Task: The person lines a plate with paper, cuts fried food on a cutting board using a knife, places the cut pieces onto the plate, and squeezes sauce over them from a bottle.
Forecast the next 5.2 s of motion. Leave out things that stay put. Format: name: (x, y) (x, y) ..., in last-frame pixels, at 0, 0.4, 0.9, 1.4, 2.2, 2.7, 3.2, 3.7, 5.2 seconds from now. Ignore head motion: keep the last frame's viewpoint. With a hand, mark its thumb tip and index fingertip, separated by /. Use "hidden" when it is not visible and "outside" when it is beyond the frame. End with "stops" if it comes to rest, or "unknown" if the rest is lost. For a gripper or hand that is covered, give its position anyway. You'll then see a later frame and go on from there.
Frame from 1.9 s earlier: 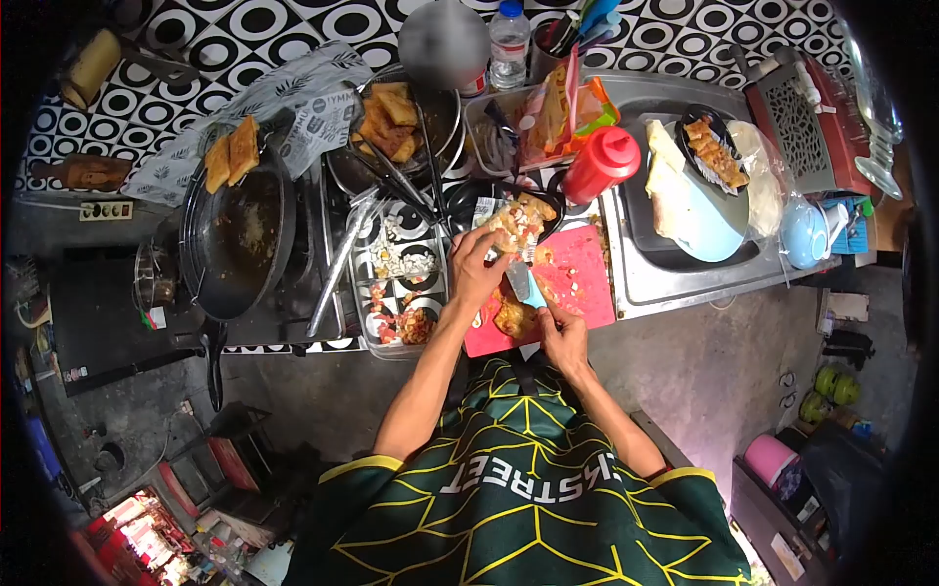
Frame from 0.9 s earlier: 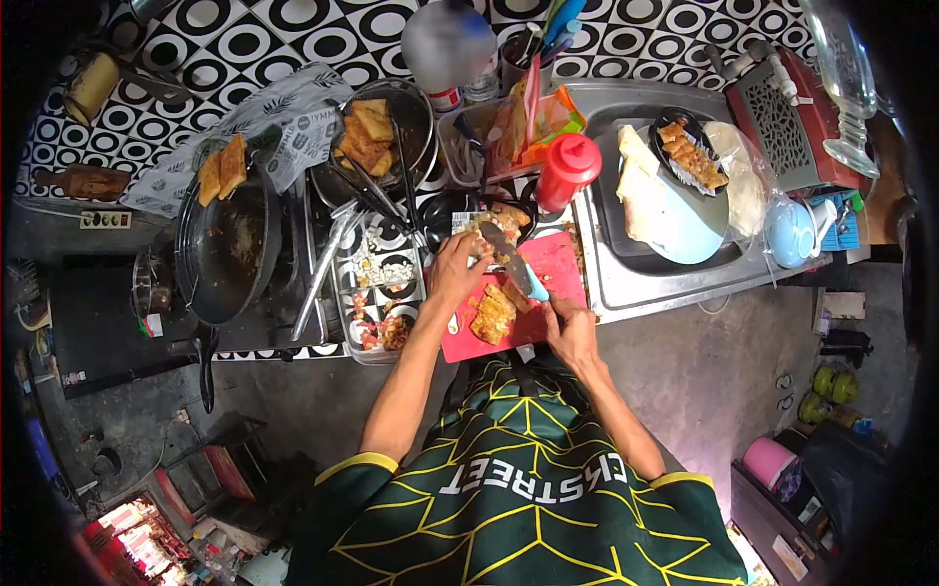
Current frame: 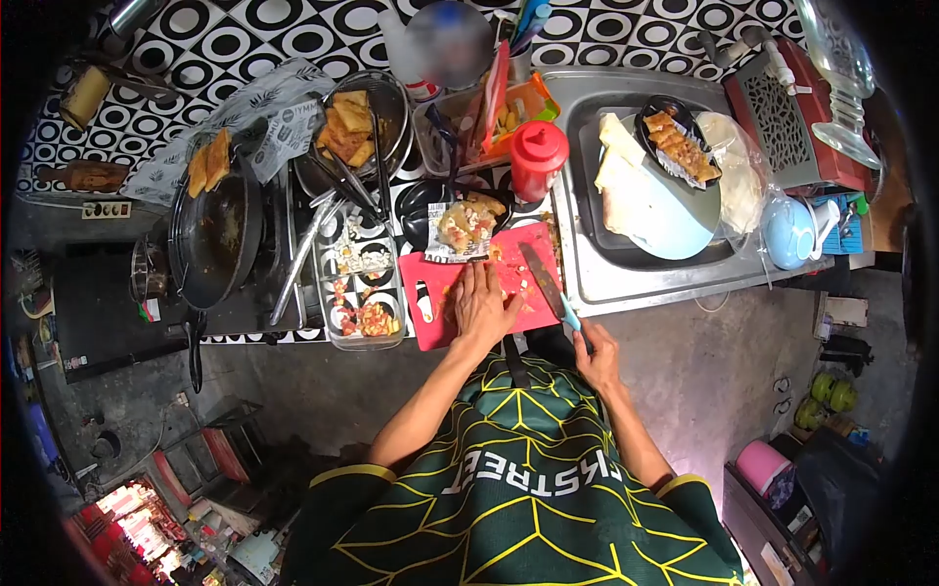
knife with light blue handle: (555, 297) (564, 298) (567, 308) (567, 314) (558, 305) (584, 331) (546, 309) (548, 304) (560, 325)
left hand: (518, 294)/(487, 263) (528, 296)/(515, 265) (518, 295)/(517, 276) (503, 283)/(517, 262) (510, 272)/(517, 254) (504, 279)/(511, 258) (513, 280)/(517, 264) (512, 272)/(511, 253) (494, 314)/(487, 290)
right hand: (580, 334)/(579, 319) (586, 334)/(587, 321) (589, 342)/(591, 331) (597, 342)/(594, 331) (579, 338)/(579, 327) (603, 359)/(602, 351) (562, 338)/(561, 325) (567, 334)/(564, 322) (586, 352)/(586, 340)

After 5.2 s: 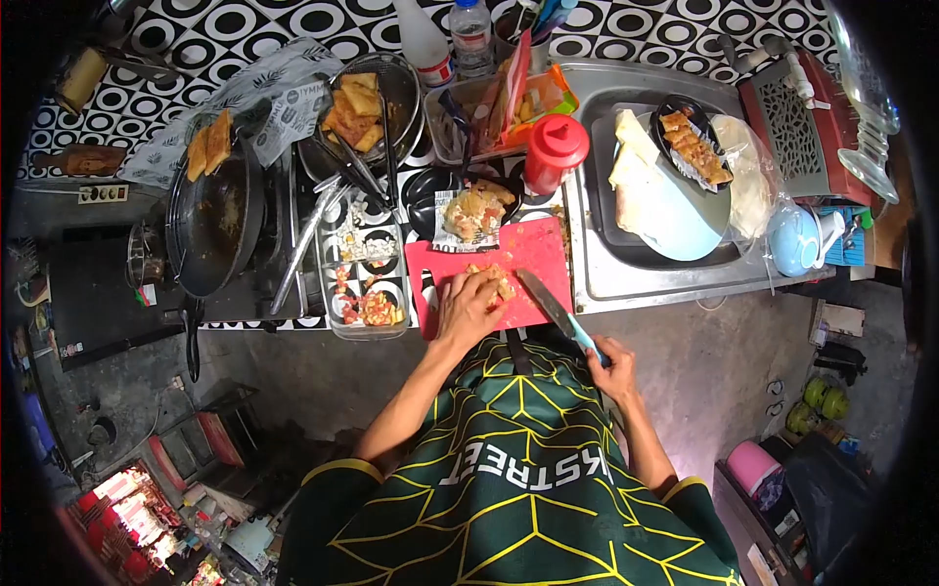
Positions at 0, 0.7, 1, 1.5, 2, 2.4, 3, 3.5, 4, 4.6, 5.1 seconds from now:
knife with light blue handle: (566, 321) (578, 334) (560, 320) (535, 301) (512, 274) (511, 267) (516, 256) (517, 249) (563, 283) (569, 324) (556, 329)
fried pastry slice: (500, 281) (517, 278) (523, 282) (490, 258) (455, 234) (456, 230) (463, 223) stops
left hand: (500, 308)/(495, 283) (522, 296)/(506, 267) (529, 298)/(515, 271) (493, 277)/(480, 245) (451, 245)/(443, 219) (452, 247)/(447, 224) (459, 244)/(452, 226) (458, 240)/(450, 218) (530, 272)/(528, 265) (480, 299)/(471, 277) (475, 289)/(465, 267)
right hand: (591, 349)/(591, 337) (604, 360)/(599, 350) (582, 343)/(578, 333) (562, 326)/(559, 313) (538, 304)/(539, 288) (535, 298)/(536, 281) (541, 287)/(541, 270) (541, 286)/(542, 265) (575, 321)/(578, 305) (593, 351)/(591, 341) (586, 349)/(584, 338)

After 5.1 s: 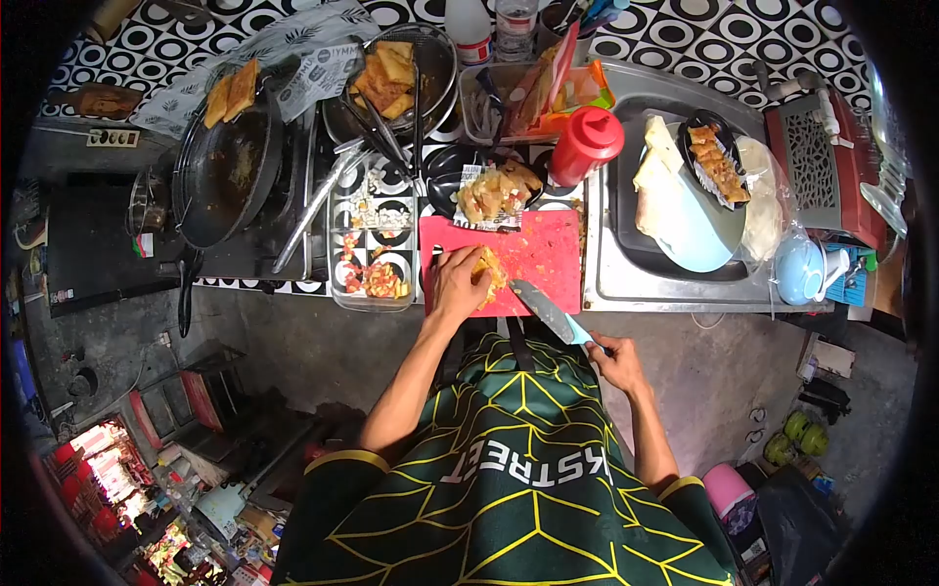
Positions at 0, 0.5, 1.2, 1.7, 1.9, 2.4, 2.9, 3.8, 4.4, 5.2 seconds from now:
knife with light blue handle: (562, 322) (540, 305) (547, 304) (550, 303) (550, 303) (540, 280) (518, 246) (512, 264) (525, 258) (541, 241)
fried pastry slice: (494, 267) (497, 267) (506, 266) (510, 265) (511, 268) (492, 228) (481, 193) (490, 187) (490, 187) hidden
fried pastry slice: hidden hidden hidden hidden hidden (490, 270) (490, 270) (466, 219) (472, 197) (493, 187)
left hand: (487, 272)/(479, 248) (491, 273)/(483, 250) (497, 272)/(490, 253) (499, 271)/(493, 250) (492, 270)/(487, 250) (463, 249)/(457, 233) (453, 236)/(446, 218) (475, 237)/(452, 202) (483, 215)/(460, 177) (501, 206)/(489, 174)
right hand: (589, 346)/(588, 335) (561, 324)/(560, 311) (568, 326)/(567, 317) (572, 324)/(570, 314) (574, 327)/(570, 317) (562, 305)/(560, 293) (536, 276)/(533, 266) (531, 291)/(529, 278) (546, 289)/(548, 278) (558, 275)/(563, 261)

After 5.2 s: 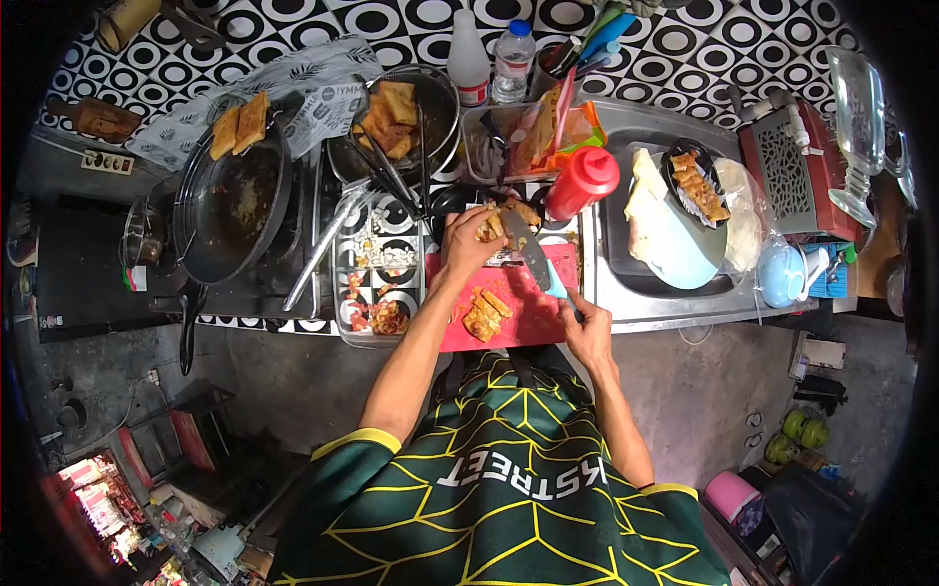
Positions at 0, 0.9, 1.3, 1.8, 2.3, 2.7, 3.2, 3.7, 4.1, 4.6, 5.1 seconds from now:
knife with light blue handle: (544, 272) (552, 276) (573, 363) (537, 337) (540, 334) (524, 279) (517, 284) (548, 283) (549, 270) (558, 291) (568, 358)
fried pastry slice: (496, 302) (496, 302) (496, 302) (501, 300) (502, 292) (495, 224) (494, 222) (492, 221) (500, 218) (493, 225) (493, 225)
left hand: (504, 241)/(492, 212) (505, 242)/(490, 208) (491, 314)/(482, 294) (496, 309)/(486, 290) (501, 302)/(481, 274) (500, 265)/(477, 231) (500, 243)/(487, 222) (498, 244)/(485, 223) (497, 245)/(487, 222) (492, 255)/(478, 231) (491, 327)/(478, 305)
right hand: (562, 303)/(565, 289) (571, 308)/(572, 295) (597, 381)/(592, 371) (562, 357)/(561, 347) (565, 355)/(563, 344) (538, 305)/(539, 292) (531, 310)/(527, 301) (568, 316)/(571, 302) (571, 302)/(572, 289) (583, 322)/(584, 310) (596, 375)/(591, 368)

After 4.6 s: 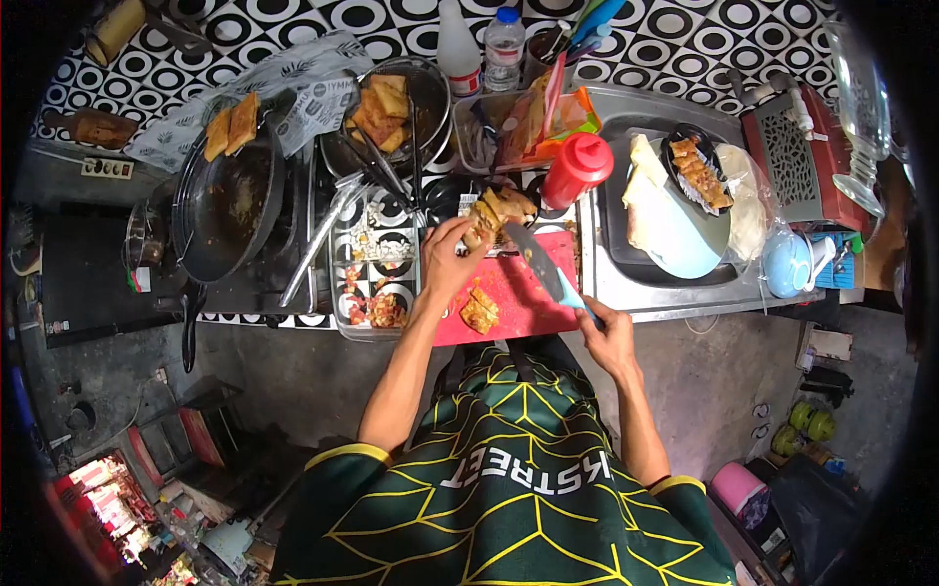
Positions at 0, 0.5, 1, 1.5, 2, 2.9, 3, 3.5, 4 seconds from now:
knife with light blue handle: (555, 281) (567, 349) (532, 327) (534, 311) (523, 273) (541, 258) stops
fried pastry slice: (484, 302) (484, 300) (486, 295) (486, 266) (483, 218) stops
left hand: (486, 246)/(472, 222) (488, 319)/(475, 297) (490, 310)/(476, 288) (490, 282)/(476, 257) (487, 233)/(473, 214) stops
right hand: (580, 313)/(582, 300) (595, 366)/(591, 360) (556, 346)/(551, 336) (559, 334)/(555, 323) (548, 298)/(545, 289) (566, 290)/(569, 272) (568, 294)/(568, 275) (574, 302)/(572, 284) (568, 292)/(567, 274)

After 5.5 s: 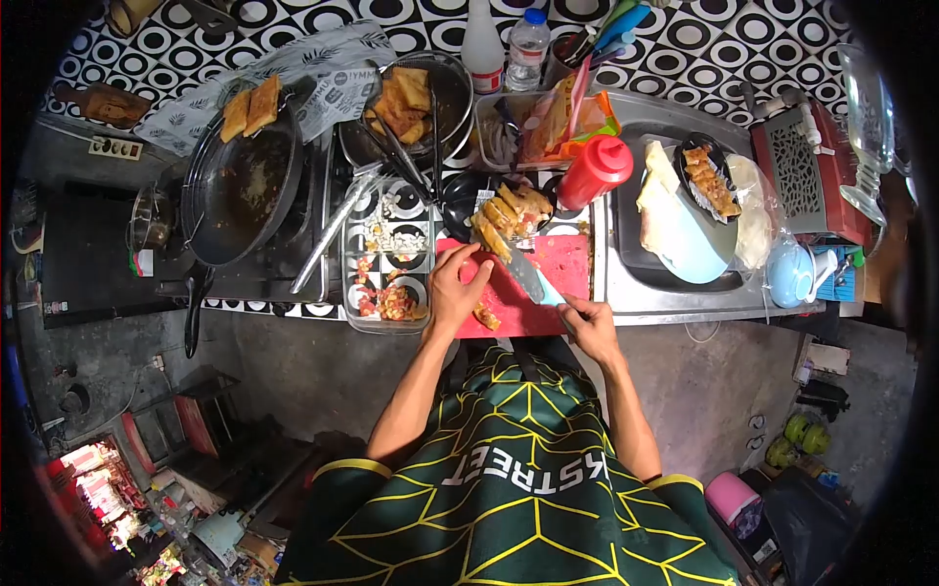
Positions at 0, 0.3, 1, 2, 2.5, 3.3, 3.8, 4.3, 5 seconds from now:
knife with light blue handle: (537, 284) (526, 268) (549, 277) (578, 346) (548, 328) (518, 276) (543, 281) (565, 279) (613, 299)
fried pastry slice: (493, 240) (483, 217) stops
fried pastry slice: (486, 316) (486, 316) (486, 316) (485, 313) (503, 303) (478, 230) stops
left hand: (487, 265)/(474, 245) (493, 244)/(479, 224) (495, 233)/(483, 224) (484, 322)/(477, 294) (494, 313)/(488, 289) (484, 246)/(470, 228) (478, 239)/(473, 223) (482, 263)/(474, 245) (598, 295)/(576, 261)
right hand: (562, 308)/(557, 298) (549, 294)/(546, 286) (576, 303)/(574, 293) (608, 358)/(600, 354) (576, 344)/(569, 339) (540, 303)/(539, 293) (568, 310)/(569, 296) (584, 308)/(587, 295) (618, 332)/(621, 323)

